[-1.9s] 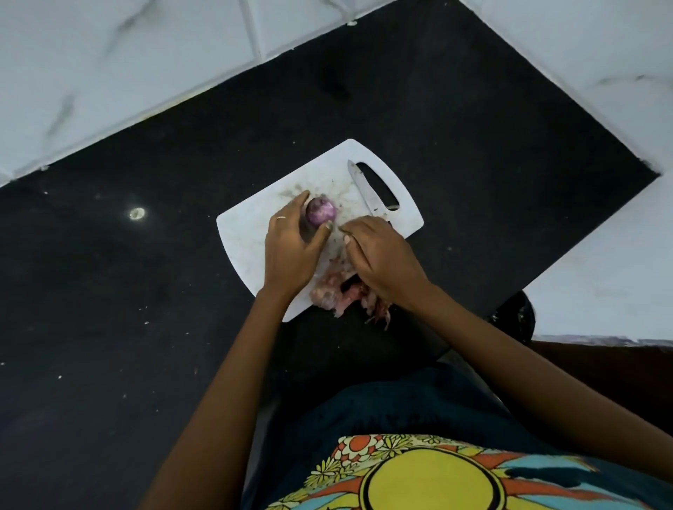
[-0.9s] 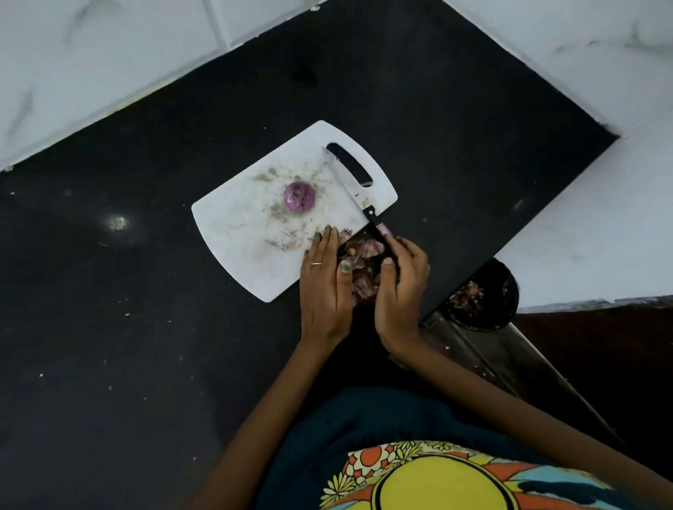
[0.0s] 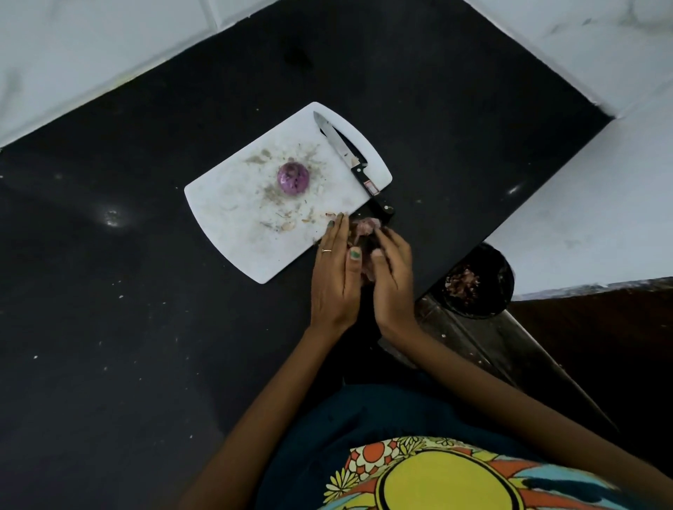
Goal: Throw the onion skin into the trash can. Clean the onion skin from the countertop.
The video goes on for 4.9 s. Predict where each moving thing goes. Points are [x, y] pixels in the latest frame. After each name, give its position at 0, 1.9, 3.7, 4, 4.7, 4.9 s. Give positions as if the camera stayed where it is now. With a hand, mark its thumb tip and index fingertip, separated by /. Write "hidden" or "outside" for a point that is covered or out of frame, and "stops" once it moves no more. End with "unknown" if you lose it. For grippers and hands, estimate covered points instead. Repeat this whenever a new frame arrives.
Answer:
bunch of onion skins: [365, 247] hidden hidden hidden [467, 281] [467, 281]

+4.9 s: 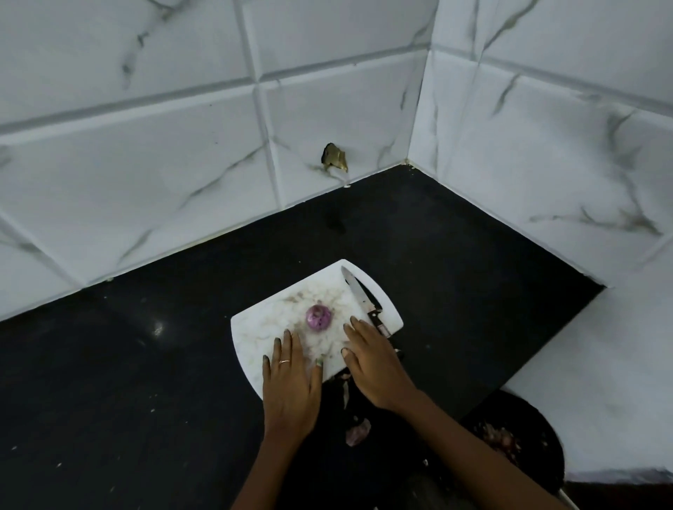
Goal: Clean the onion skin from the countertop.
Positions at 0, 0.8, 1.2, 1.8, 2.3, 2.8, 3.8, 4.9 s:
small bunch of onion skin scraps: [354, 417] [354, 417] [354, 417] [357, 396] [348, 402] [353, 420] hidden hidden
left hand: [315, 362]/[292, 327] [336, 355]/[326, 323] [330, 361]/[324, 332] [330, 384]/[330, 357] [329, 365]/[330, 340] [322, 367]/[334, 347] [293, 363]/[326, 348] [303, 351]/[340, 343]
right hand: [342, 344]/[345, 320] [343, 345]/[347, 318] [392, 350]/[385, 337] [383, 369]/[384, 346] [351, 384]/[351, 348] [367, 405]/[390, 359] [353, 387]/[356, 387] [362, 391]/[369, 386]

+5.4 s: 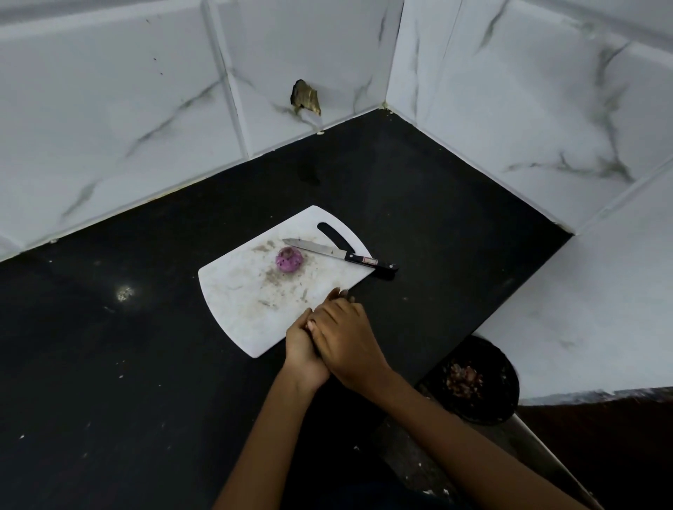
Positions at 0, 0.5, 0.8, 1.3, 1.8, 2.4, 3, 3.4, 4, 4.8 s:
small bunch of onion skin scraps: [313, 324] [288, 316] [272, 314] [281, 317] [298, 317] [300, 317] [316, 307] [314, 307] [271, 283] [306, 295]
left hand: [315, 309]/[343, 295] [286, 298]/[289, 296] [267, 292]/[268, 289] [277, 294]/[279, 290] [293, 294]/[298, 291] [295, 294]/[301, 287] [316, 288]/[324, 283] [317, 286]/[326, 280] [269, 265]/[276, 251] [303, 276]/[312, 265]
right hand: [314, 320]/[313, 326] [367, 306]/[387, 280] [306, 354]/[315, 330] [370, 318]/[373, 303] [348, 375]/[346, 378] [358, 328]/[349, 309] [334, 284]/[317, 280] [328, 287]/[314, 282] [279, 378]/[305, 326] [377, 329]/[389, 307]

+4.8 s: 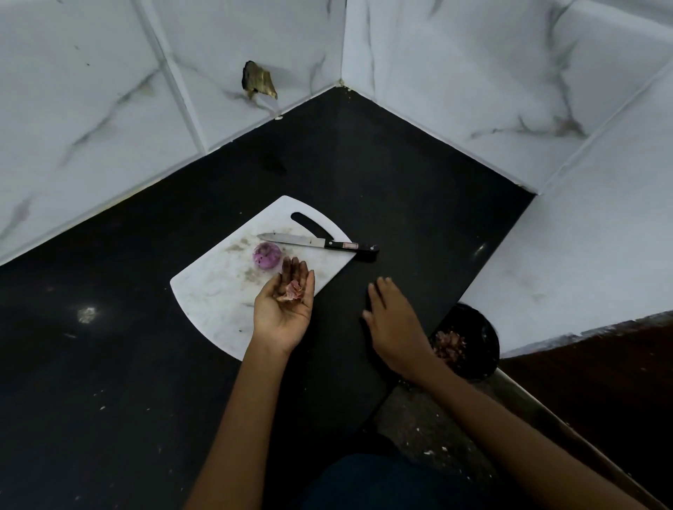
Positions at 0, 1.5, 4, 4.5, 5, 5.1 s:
small bunch of onion skin scraps: [292, 290] [392, 297] hidden hidden [456, 328] [456, 328]
left hand: [286, 271]/[295, 259] [397, 271]/[420, 262] unknown
right hand: [368, 312]/[376, 289] [410, 272]/[402, 259] unknown

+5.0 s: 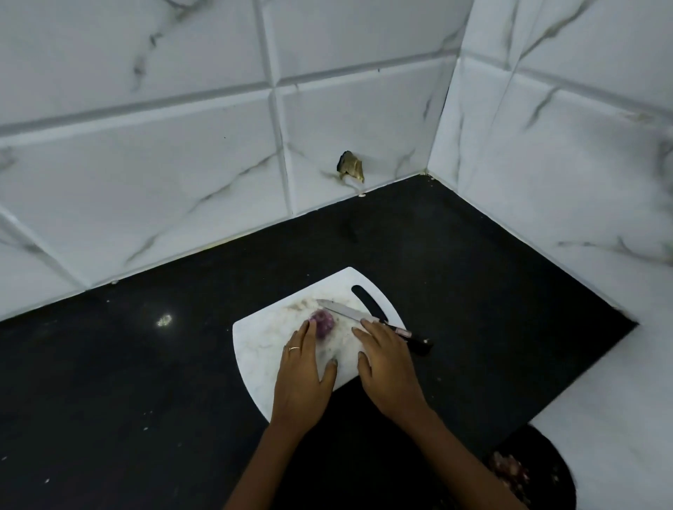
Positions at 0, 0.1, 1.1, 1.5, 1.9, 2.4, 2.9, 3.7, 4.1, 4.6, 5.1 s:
black-handled knife: [373, 322] [373, 322] [359, 315] [349, 315] [328, 323] stops
peeled red onion: [322, 323] [322, 323] [318, 327] [312, 333] stops
tiny piece of onion skin: hidden hidden hidden hidden [381, 320] [381, 320] [385, 315] [362, 302] [500, 351] [610, 471] hidden
left hand: [334, 350]/[311, 315] [332, 346]/[310, 308] [326, 329]/[305, 310] [319, 337]/[298, 314] [319, 335]/[295, 317] [318, 338]/[294, 317] [328, 337]/[295, 314] [336, 304]/[328, 286] [483, 347]/[503, 331] [606, 462]/[623, 457] [549, 468]/[551, 468]
right hand: [361, 350]/[355, 324] [374, 347]/[368, 324] [375, 346]/[363, 323] [347, 328]/[344, 305] [329, 329]/[330, 314] [338, 322]/[340, 317] [380, 318]/[377, 313] [367, 302]/[364, 294] [506, 352]/[503, 336] [615, 477]/[608, 471] [560, 488]/[552, 485]

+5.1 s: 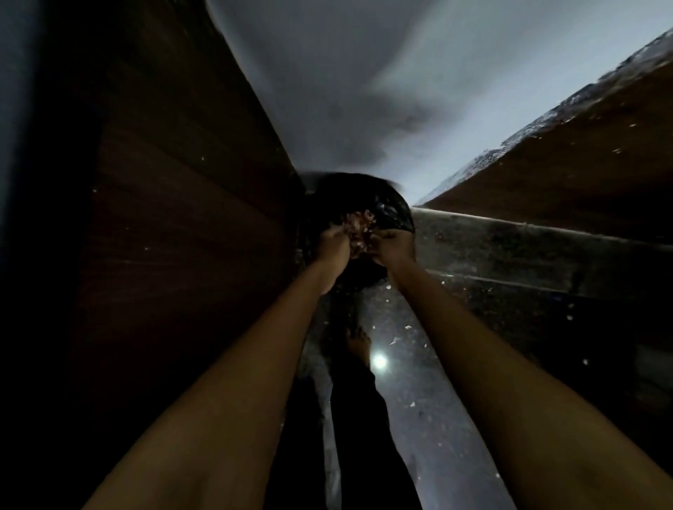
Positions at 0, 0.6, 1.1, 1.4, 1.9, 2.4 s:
left hand: [343, 239]/[351, 229] outside unknown
right hand: [369, 241]/[364, 242] outside unknown

